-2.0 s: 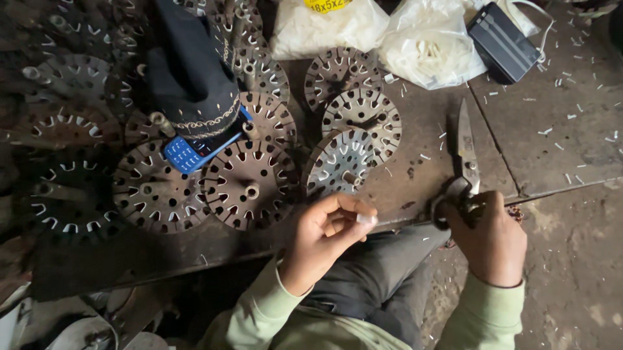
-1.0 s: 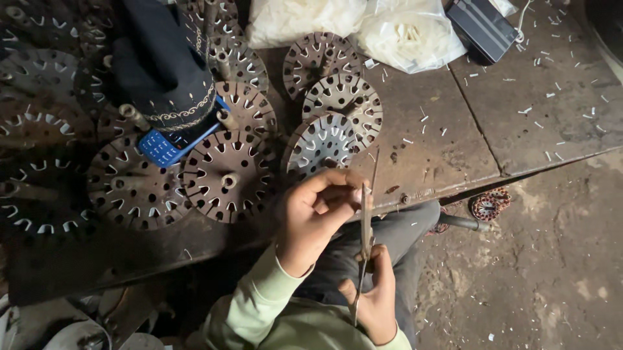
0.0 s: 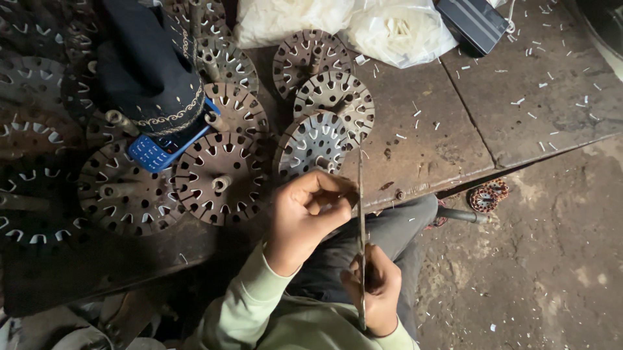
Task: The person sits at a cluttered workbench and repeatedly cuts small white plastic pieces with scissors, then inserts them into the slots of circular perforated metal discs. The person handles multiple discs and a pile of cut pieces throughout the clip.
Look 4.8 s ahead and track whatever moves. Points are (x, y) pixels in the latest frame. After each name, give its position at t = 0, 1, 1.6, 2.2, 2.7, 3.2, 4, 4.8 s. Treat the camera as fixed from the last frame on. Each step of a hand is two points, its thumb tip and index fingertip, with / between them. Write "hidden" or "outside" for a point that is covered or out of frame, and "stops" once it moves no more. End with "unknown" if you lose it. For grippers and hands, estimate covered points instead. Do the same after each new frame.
large metal scissors: (362, 238) (429, 143) stops
small white plastic piece: (354, 201) (343, 220) hidden hidden hidden hidden hidden hidden
silver-blue slotted metal disc with shaft: (312, 148) (312, 148) (312, 148) (305, 169) (309, 160) (311, 154) (305, 162) (305, 162)
left hand: (351, 207)/(348, 195) (336, 221)/(335, 210) (288, 220)/(284, 196) (284, 182)/(272, 145) (294, 160)/(278, 138) (303, 155)/(282, 139) (293, 209)/(276, 198) (348, 213)/(354, 195)
right hand: (342, 275)/(358, 270) (392, 203)/(397, 178) (324, 215)/(317, 203) (297, 179)/(302, 139) (304, 151)/(314, 111) (399, 66)/(402, 58) (362, 71)/(356, 50) (380, 231)/(365, 210)

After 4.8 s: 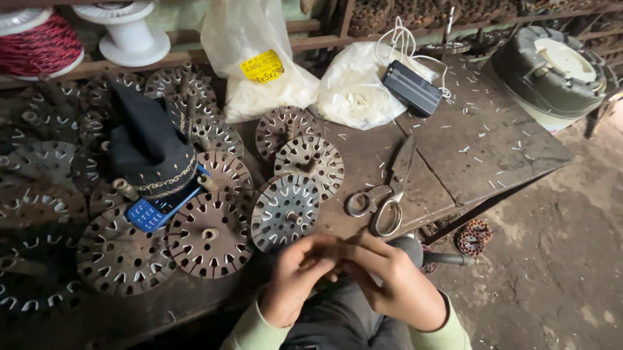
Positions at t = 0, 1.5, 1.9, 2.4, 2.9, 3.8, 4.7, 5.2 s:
large metal scissors: (397, 185) (344, 290) (344, 287) (345, 286) (343, 291) (390, 179) stops
small white plastic piece: hidden (338, 243) (337, 247) (340, 250) (341, 248) (324, 260) (294, 275) hidden
left hand: (332, 259)/(336, 242) (336, 246)/(334, 234) (332, 256)/(331, 249) (332, 259)/(333, 251) (338, 253)/(336, 245) (318, 261)/(318, 256) (287, 266)/(285, 263) (267, 246)/(251, 222)
right hand: (360, 270)/(342, 251) (319, 333)/(338, 311) (318, 312)/(333, 306) (320, 311)/(324, 296) (330, 314)/(340, 318) (334, 272)/(335, 252) (304, 276)/(303, 269) (283, 252)/(274, 233)

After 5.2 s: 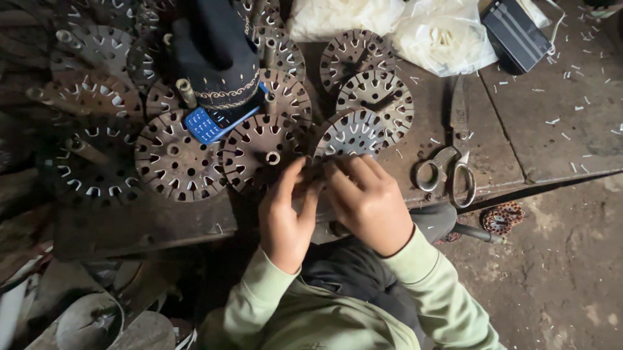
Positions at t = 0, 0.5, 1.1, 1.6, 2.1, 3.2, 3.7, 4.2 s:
silver-blue slotted metal disc with shaft: (346, 148) (353, 147) (348, 149) (359, 168) (393, 209) (381, 159) (381, 160) (378, 163)
plastic bag of white pieces with yellow label: (344, 17) (344, 17) (344, 17) (344, 17) (344, 17) outside (356, 9) outside
left hand: (314, 183)/(302, 156) (340, 166)/(323, 139) (343, 163)/(326, 143) (343, 184)/(334, 166) (366, 217)/(376, 210) outside (356, 24)/outside outside
right hand: (332, 193)/(329, 171) (351, 160)/(354, 114) (345, 153)/(347, 113) (364, 185)/(367, 146) (384, 179)/(383, 167) (376, 165)/(395, 149) (366, 171)/(389, 156) (364, 173)/(386, 159)

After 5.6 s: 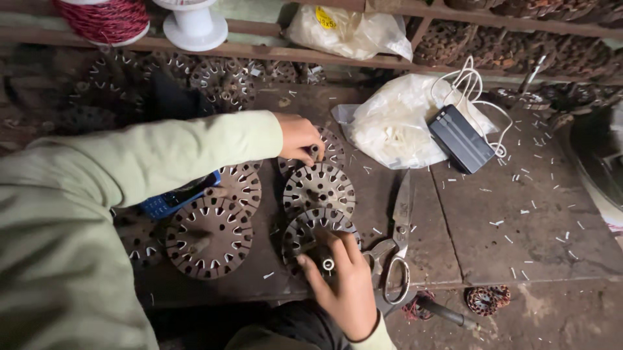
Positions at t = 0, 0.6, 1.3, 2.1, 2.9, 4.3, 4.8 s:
silver-blue slotted metal disc with shaft: (320, 243) (322, 245) (321, 241) (326, 229) (284, 152) stops
rusty brown slotted metal disc with shaft: (311, 154) (281, 102) (271, 84) stops
pale beige slotted metal disc with shaft: (319, 192) (319, 192) (324, 192) (292, 121) (285, 115) stops
left hand: (308, 167)/(318, 158) (297, 105)/(295, 87) (331, 188)/(338, 182) (307, 137)/(314, 126) (272, 117)/(293, 95) (324, 282)/(329, 278) unknown
right hand: (306, 258)/(320, 234) (316, 254)/(321, 244) (315, 246)/(320, 240) (326, 227)/(331, 221) (281, 145)/(289, 140) (528, 197)/(513, 202) (533, 80)/(520, 87)

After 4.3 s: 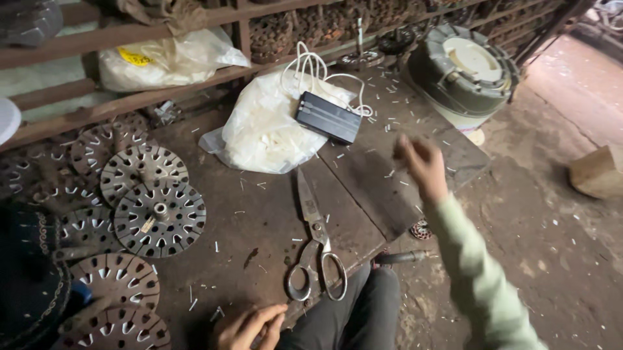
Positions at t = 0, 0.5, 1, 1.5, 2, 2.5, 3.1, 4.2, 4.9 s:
reddish slotted metal disc with shaft: (360, 59) (358, 58) (432, 61) (336, 242) (233, 306) (236, 298) (249, 288) (245, 287) (253, 280)
right hand: (403, 140)/(396, 148) (363, 41)/(357, 49) (435, 15)/(428, 13) (381, 207)/(363, 218) (263, 269)/(282, 273) (238, 278)/(246, 275) (264, 259)/(279, 266) (263, 273)/(266, 263) (263, 249)/(274, 254)

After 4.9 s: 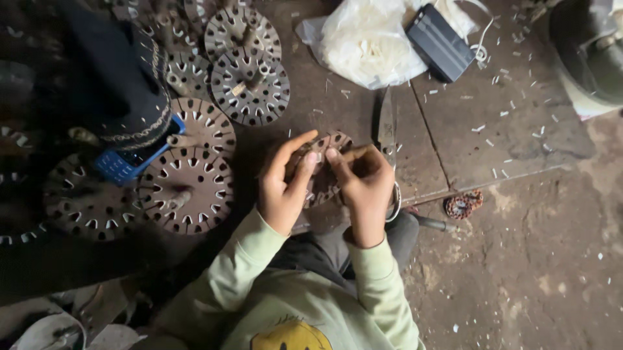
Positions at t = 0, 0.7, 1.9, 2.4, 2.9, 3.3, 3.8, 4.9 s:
reddish slotted metal disc with shaft: (326, 169) (330, 166) (336, 155) (339, 153) (340, 157) (330, 162) (330, 161) (334, 155)
left hand: (308, 156)/(309, 137) (306, 150)/(316, 135) (316, 136)/(319, 127) (311, 153)/(308, 136) (323, 140)/(324, 128) (306, 160)/(304, 141) (315, 140)/(322, 128) (316, 160)/(315, 140)
right hand: (332, 151)/(340, 160) (327, 159)/(331, 154) (330, 144)/(337, 144) (327, 153)/(333, 147) (339, 144)/(349, 143) (319, 164)/(327, 154) (330, 153)/(335, 146) (335, 160)/(340, 140)

